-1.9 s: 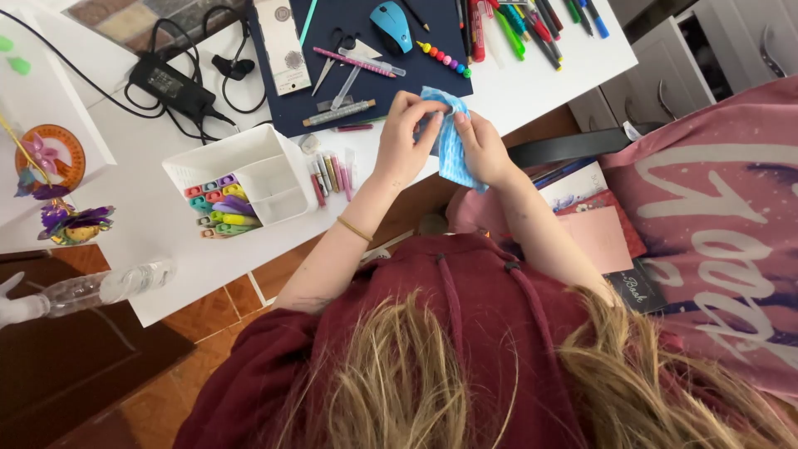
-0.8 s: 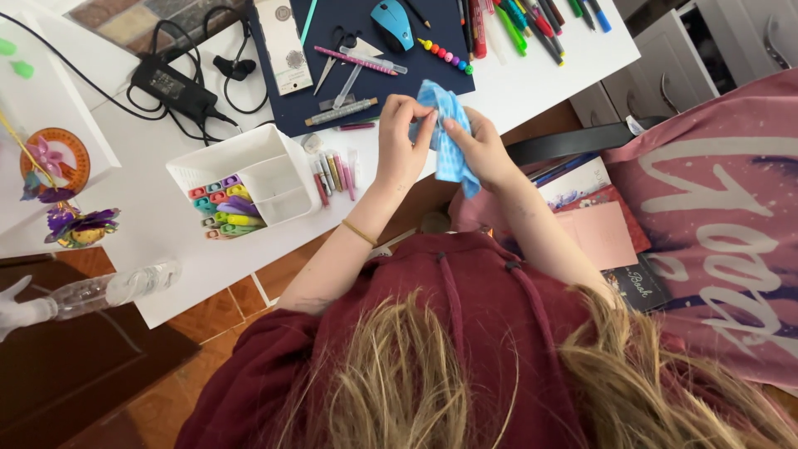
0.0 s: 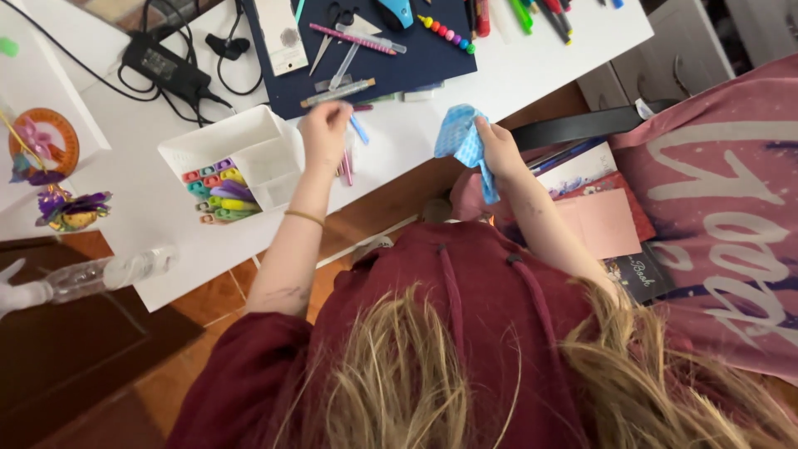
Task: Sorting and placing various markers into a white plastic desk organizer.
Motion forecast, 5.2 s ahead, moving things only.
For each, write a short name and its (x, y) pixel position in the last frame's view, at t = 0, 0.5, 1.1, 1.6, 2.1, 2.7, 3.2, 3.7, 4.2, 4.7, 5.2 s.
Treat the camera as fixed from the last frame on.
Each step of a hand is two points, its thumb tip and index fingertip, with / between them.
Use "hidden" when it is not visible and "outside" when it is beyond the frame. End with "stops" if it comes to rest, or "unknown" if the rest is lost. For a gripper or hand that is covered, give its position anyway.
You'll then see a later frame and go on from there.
blue patterned cleaning cloth: (463, 141) (459, 138) (463, 138) (479, 104) (446, 110) (454, 134) (450, 143) (470, 122) (483, 115) (494, 121) (492, 121)
small blue glitter marker: (359, 130) (357, 153) stops
small magenta glitter marker: (362, 107) (362, 107) (354, 109) (395, 114) (413, 112) (436, 108) (414, 100) (393, 91) hidden hidden hidden
small green glitter marker: (384, 99) (384, 99) (384, 99) (384, 99) (384, 99) (384, 99) (384, 99) (384, 99) (384, 99) (386, 99) (396, 120)
left hand: (350, 104)/(346, 105) (359, 129)/(346, 122) (344, 122)/(341, 117) (390, 129)/(390, 122) (446, 116)/(438, 114) (441, 99)/(438, 97) (441, 105)/(444, 97) (379, 77)/(381, 77) (374, 137)/(368, 132) (379, 122)/(384, 105) (393, 132)/(389, 122)
right hand: (477, 119)/(470, 136) (468, 117)/(465, 129) (472, 116)/(470, 127) (485, 99)/(489, 100) (441, 127)/(456, 111) (446, 108)/(438, 115) (442, 109)/(445, 121) (487, 96)/(481, 125) (503, 97)/(492, 116) (515, 104)/(505, 122) (512, 103)/(502, 122)

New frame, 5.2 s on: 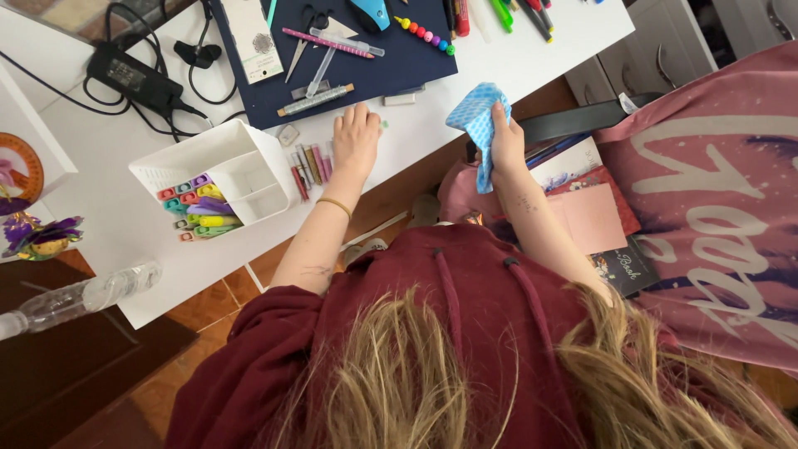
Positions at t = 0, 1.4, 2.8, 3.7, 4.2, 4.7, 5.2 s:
blue patterned cleaning cloth: (479, 121) (432, 157) (429, 133) (431, 113) (448, 112) (472, 88) (442, 119)
small green glitter marker: (379, 125) (409, 126) hidden (350, 149) stops
small gray-blue glitter marker: hidden hidden (426, 84) (408, 55) (422, 48) (459, 73) hidden
left hand: (378, 133)/(373, 124) (420, 126)/(412, 113) (388, 115)/(378, 102) (407, 87)/(393, 92) (398, 55)/(411, 40) (458, 90)/(451, 70) (434, 104)/(441, 94)
right hand: (498, 102)/(488, 122) (422, 118)/(437, 151) (419, 117)/(432, 85) (431, 95)/(433, 68) (458, 95)/(462, 83) (498, 77)/(489, 69) (451, 90)/(455, 109)

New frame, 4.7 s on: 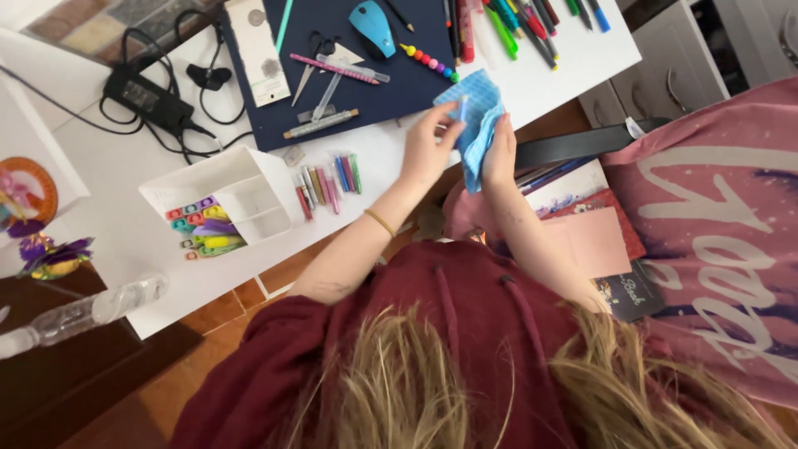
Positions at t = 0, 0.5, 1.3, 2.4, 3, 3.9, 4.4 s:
blue patterned cleaning cloth: (476, 120) (445, 150) (426, 155) (463, 110) (483, 106) (477, 113) (477, 113)
small blue glitter marker: (340, 173) (340, 173) (340, 173) (340, 173) (340, 173) (344, 170) (361, 137)
small magenta glitter marker: (348, 173) (348, 173) (348, 173) (348, 173) (348, 173) (351, 169) (358, 145)
small green glitter marker: (355, 173) (355, 173) (355, 173) (355, 173) (355, 173) (357, 168) (368, 138)
small gray-blue glitter marker: (463, 109) hidden hidden (322, 181) (306, 198) (294, 233) (295, 231)
left hand: (462, 123)/(456, 103) (437, 138)/(444, 128) (422, 127)/(420, 111) (309, 153)/(303, 150) (294, 174)/(309, 172) (301, 200)/(315, 202) (302, 198)/(315, 202)
right hand: (502, 113)/(493, 102) (455, 122)/(459, 139) (433, 116)/(435, 145) (485, 103)/(510, 92) (481, 102)/(513, 107) (336, 195)/(351, 162) (366, 165)/(367, 148)

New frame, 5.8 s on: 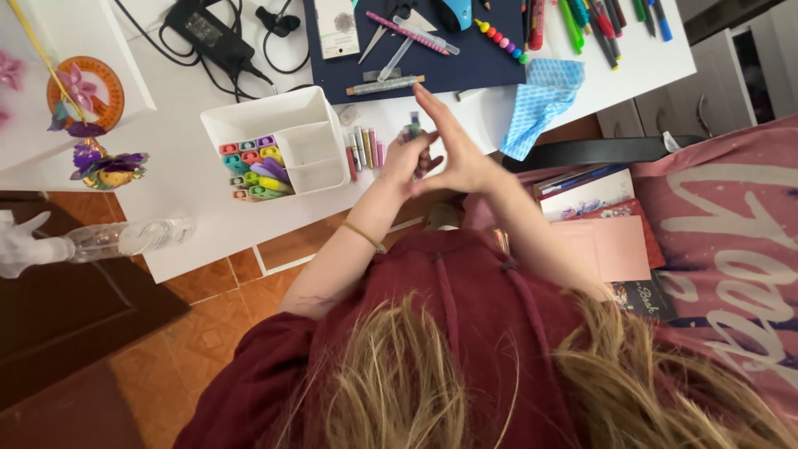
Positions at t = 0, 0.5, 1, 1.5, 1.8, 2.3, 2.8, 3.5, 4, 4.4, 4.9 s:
bunch of small glitter markers: (414, 137) (418, 151) (398, 151) (316, 176) (296, 190) (313, 186) (345, 169) (392, 148) (402, 146) (402, 152) (400, 158)
left hand: (439, 132)/(429, 143) (439, 139)/(434, 140) (418, 127)/(412, 141) (313, 148)/(314, 164) (292, 170)/(289, 183) (308, 171)/(307, 179) (341, 143)/(345, 152) (400, 116)/(397, 135) (411, 124)/(411, 122) (412, 129)/(416, 137) (424, 136)/(419, 138)
right hand: (407, 197)/(417, 90) (413, 189)/(403, 112) (407, 196)/(408, 101) (357, 163)/(387, 126) (338, 153)/(373, 114) (383, 139)/(385, 120) (398, 122)/(400, 115) (401, 148)/(400, 126) (429, 105)/(420, 88) (407, 122)/(393, 115) (394, 198)/(378, 129)

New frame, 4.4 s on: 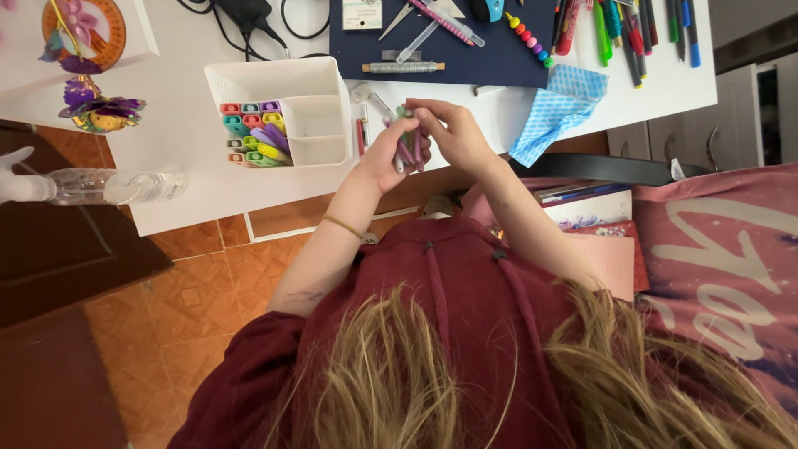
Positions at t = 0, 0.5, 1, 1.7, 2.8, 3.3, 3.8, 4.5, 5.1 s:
bunch of small glitter markers: (408, 140) (406, 145) (351, 160) (313, 161) (310, 162) (321, 161) (313, 157) (386, 133) (434, 130)
left hand: (421, 117)/(425, 126) (433, 127)/(427, 128) (373, 146)/(368, 148) (324, 139)/(329, 139) (325, 145)/(326, 141) (333, 142)/(330, 148) (324, 136)/(320, 145) (409, 113)/(399, 126) (457, 115)/(446, 121)
right hand: (418, 110)/(404, 100) (393, 185)/(387, 112) (395, 116)/(403, 109) (338, 163)/(339, 156) (350, 136)/(354, 140) (344, 143)/(344, 136) (369, 151)/(368, 140) (406, 126)/(405, 116) (441, 189)/(447, 80)

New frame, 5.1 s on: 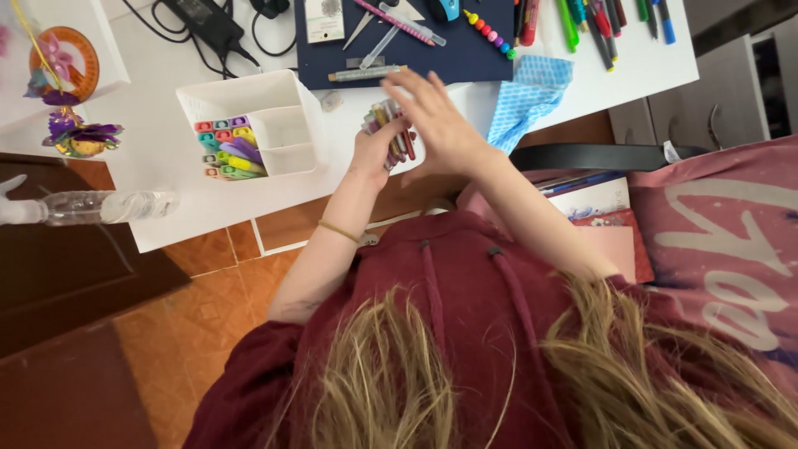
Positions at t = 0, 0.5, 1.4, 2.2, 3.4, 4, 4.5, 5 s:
bunch of small glitter markers: (390, 132) (401, 146) (405, 131) (279, 159) (295, 153) (290, 156) stops
left hand: (410, 116)/(402, 123) (421, 124)/(415, 127) (429, 142)/(412, 132) (304, 158)/(291, 155) (304, 152)/(283, 141) (300, 168)/(276, 142) (303, 176)/(278, 147) (300, 169)/(284, 149)
right hand: (397, 188)/(384, 83) (402, 174)/(381, 117) (391, 159)/(397, 107) (272, 182)/(265, 144) (287, 170)/(274, 139) (286, 170)/(269, 145) (291, 172)/(284, 150) (292, 167)/(285, 145)

